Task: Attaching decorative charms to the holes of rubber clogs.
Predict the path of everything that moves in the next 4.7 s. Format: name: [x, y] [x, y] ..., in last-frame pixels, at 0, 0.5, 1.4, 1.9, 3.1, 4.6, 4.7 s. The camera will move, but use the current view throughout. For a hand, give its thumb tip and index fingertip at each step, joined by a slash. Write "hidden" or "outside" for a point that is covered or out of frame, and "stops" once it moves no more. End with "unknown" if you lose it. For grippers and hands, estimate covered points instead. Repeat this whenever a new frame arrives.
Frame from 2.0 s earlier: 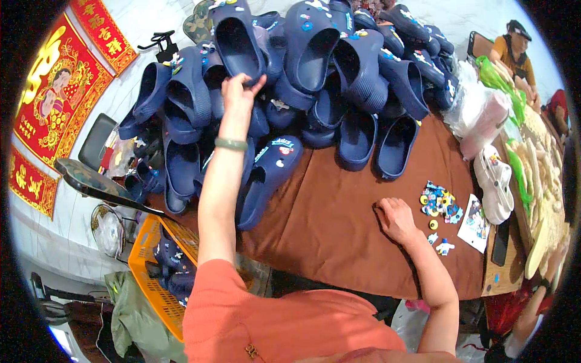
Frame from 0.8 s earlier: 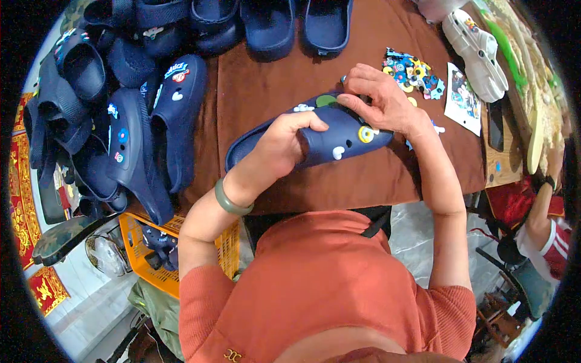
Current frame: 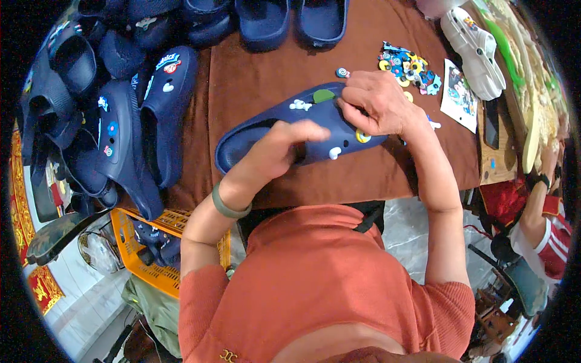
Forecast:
navy rubber clog: [304, 127] [306, 130] [291, 130] [290, 128] [300, 123] [292, 130] [292, 131]
small white figure charm: [300, 105] [302, 111] [310, 112] [311, 109] [314, 104] hidden hidden
round yellow charm: [363, 136] [364, 139] [364, 147] [364, 152] [366, 144] [360, 150] [359, 150]
white heart charm: [335, 152] [336, 159] [339, 165] [339, 162] [338, 159] [334, 153] [333, 153]
left hand: [322, 149]/[334, 129] [330, 162]/[339, 133] [331, 170]/[344, 146] [330, 170]/[343, 144] [327, 168]/[351, 135] [327, 152]/[337, 149] [327, 152]/[338, 149]
right hand: [342, 105]/[357, 105] [335, 80]/[359, 85] [318, 109]/[334, 99] [321, 98]/[336, 94] [372, 79]/[377, 79] [304, 100]/[318, 91] [305, 102]/[319, 93]

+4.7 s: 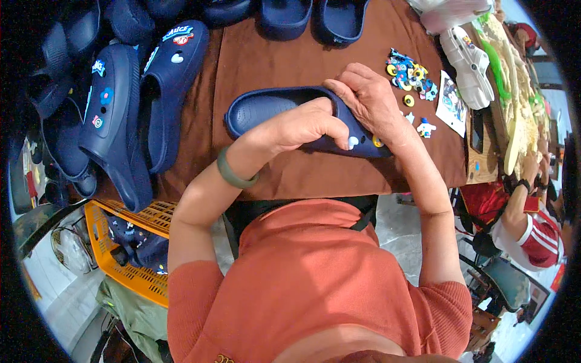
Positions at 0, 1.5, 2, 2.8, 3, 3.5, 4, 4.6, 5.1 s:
navy rubber clog: [310, 118] [321, 111] [320, 111] [316, 113] [315, 113] [317, 110] [322, 111] stops
white long-eared character charm: hidden hidden hidden hidden hidden hidden hidden [390, 102] [404, 106]
round yellow charm: [378, 141] [375, 127] hidden hidden hidden hidden hidden hidden hidden
left hand: [347, 141]/[356, 139] [341, 131]/[354, 114] [341, 135]/[352, 121] [361, 110]/[366, 111] [360, 111]/[365, 113] [355, 106]/[362, 112] [357, 111]/[365, 112] [355, 117]/[360, 111] [351, 120]/[355, 113]
right hand: [326, 92]/[338, 85] [361, 151]/[365, 86] [362, 125]/[352, 86] [362, 108]/[371, 103] [337, 146]/[365, 114] [341, 128]/[357, 119] [393, 76]/[395, 81] [396, 111]/[394, 99] [401, 112]/[399, 98]

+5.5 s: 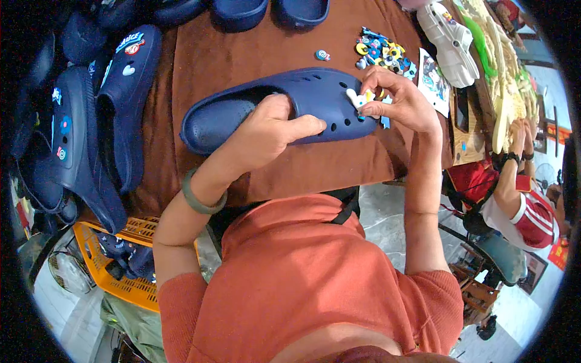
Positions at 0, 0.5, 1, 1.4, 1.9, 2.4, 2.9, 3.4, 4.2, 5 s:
navy rubber clog: [286, 107] [283, 109] [285, 107] [285, 107] [282, 112] [276, 113] [280, 111] [296, 111] [292, 109] [295, 118]
white long-eared character charm: [360, 101] [362, 97] [363, 103] [360, 101] [360, 107] [360, 97] [353, 100] [358, 99] [358, 98] [378, 129]
blue lettered banner charm: [386, 120] [386, 120] [386, 120] [386, 120] [386, 120] [386, 120] [386, 120] [386, 120] [387, 112] [382, 89]
left hand: [325, 125]/[336, 106] [320, 124]/[326, 113] [322, 124]/[328, 113] [321, 122]/[326, 113] [329, 135]/[322, 127] [323, 119]/[329, 114] [325, 119]/[332, 113] [316, 112]/[320, 109] [321, 108]/[326, 109] [326, 172]/[342, 127]
right hand: [360, 114]/[363, 96] [359, 95]/[354, 72] [359, 95]/[349, 71] [360, 94]/[354, 73] [351, 101]/[353, 75] [363, 104]/[360, 76] [369, 101]/[364, 86] [385, 78]/[384, 73] [390, 117]/[388, 92] [391, 95]/[392, 82]

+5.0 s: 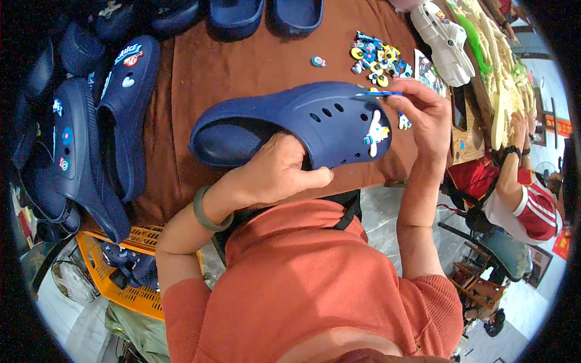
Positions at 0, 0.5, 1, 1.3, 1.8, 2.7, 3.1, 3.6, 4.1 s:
navy rubber clog: [295, 125] [289, 126] [287, 126] [288, 126] [287, 123] [286, 98] [271, 100] [260, 105] [258, 106]
white long-eared character charm: [377, 133] [377, 132] [371, 142] [373, 140] [363, 117] [341, 78] [335, 73] [331, 74] [331, 76]
round yellow charm: hidden hidden hidden hidden hidden [373, 91] [353, 96] [348, 93] [334, 99]
blue lettered banner charm: [379, 93] [342, 93] [352, 125] [328, 105] [314, 103] [288, 66] [280, 66] [276, 68] [276, 69]
left hand: [327, 178]/[342, 132] [328, 174]/[344, 136] [330, 168]/[339, 138] [329, 170]/[340, 133] [328, 156]/[326, 142] [292, 97]/[303, 97] [291, 97]/[301, 95] [298, 97]/[310, 95] [299, 98]/[309, 102]
right hand: [388, 99]/[389, 86] [354, 120]/[353, 99] [371, 131]/[341, 117] [338, 111]/[333, 94] [345, 119]/[327, 102] [376, 100]/[369, 84] [353, 106]/[352, 85] [349, 104]/[347, 83] [342, 114]/[339, 93]

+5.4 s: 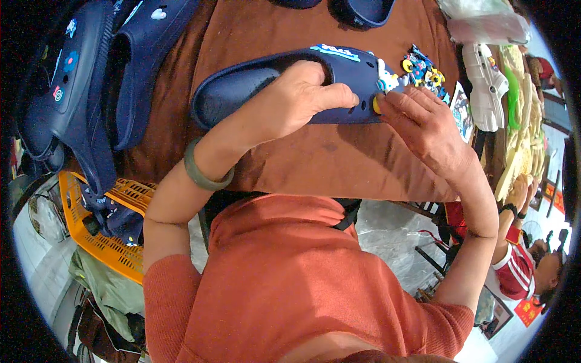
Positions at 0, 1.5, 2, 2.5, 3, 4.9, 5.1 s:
navy rubber clog: [295, 88] [319, 87] [309, 85] [309, 87] [308, 86] [314, 82] [313, 82]
left hand: [356, 98]/[361, 99] [349, 92]/[356, 94] [356, 93]/[363, 90] [360, 92]/[368, 93] [356, 120]/[372, 88] [352, 109]/[357, 89] [348, 107]/[355, 92]
right hand: [399, 126]/[387, 104] [418, 105]/[418, 89] [422, 113]/[421, 101] [356, 117]/[362, 105] [360, 118]/[366, 105] [351, 112]/[357, 118] [347, 110]/[356, 115]

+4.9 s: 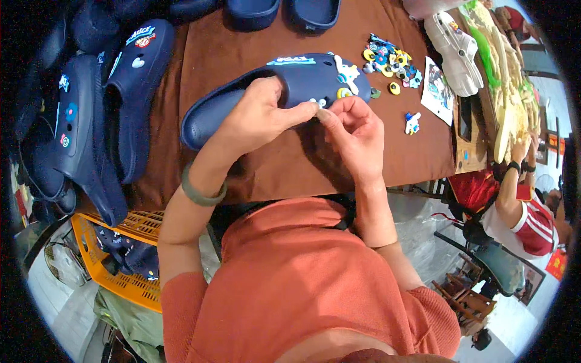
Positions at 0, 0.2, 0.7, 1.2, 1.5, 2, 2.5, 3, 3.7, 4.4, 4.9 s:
left hand: [318, 107]/[320, 89] [315, 107]/[320, 92] [330, 122]/[324, 96] [317, 111]/[313, 97] [320, 113]/[314, 99] [320, 117]/[310, 98] [230, 94]/[220, 88] [69, 47]/[75, 36] unknown
right hand: [320, 111]/[328, 115] [316, 110]/[327, 113] [322, 114]/[330, 110] [372, 115]/[371, 115] [375, 51]/[378, 50] [366, 59]/[370, 53] [363, 58]/[367, 54] [362, 61]/[366, 56] [362, 63]/[367, 57] [426, 51]/[427, 50] [394, 67]/[396, 66]

